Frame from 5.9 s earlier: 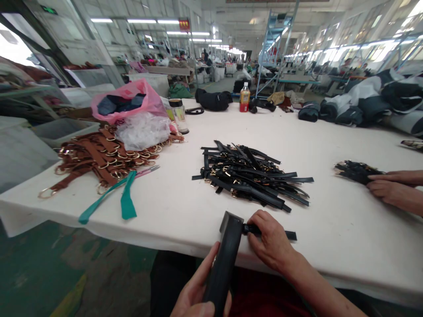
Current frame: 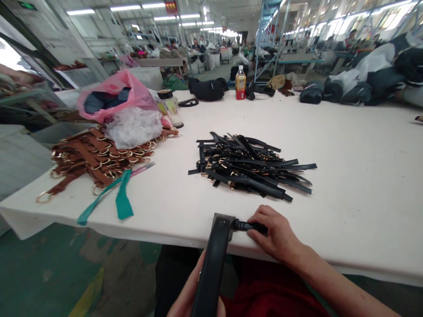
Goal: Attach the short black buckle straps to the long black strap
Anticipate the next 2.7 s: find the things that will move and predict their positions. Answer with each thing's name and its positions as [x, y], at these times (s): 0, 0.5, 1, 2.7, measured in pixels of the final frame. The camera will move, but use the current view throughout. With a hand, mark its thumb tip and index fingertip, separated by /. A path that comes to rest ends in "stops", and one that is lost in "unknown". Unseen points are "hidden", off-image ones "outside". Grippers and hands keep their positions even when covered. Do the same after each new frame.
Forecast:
long wide black strap: hidden [202, 260] [211, 270] [210, 268]
right hand: [252, 231]/[247, 228] [252, 231]/[247, 227] [252, 230]/[247, 226] [257, 234]/[252, 218]

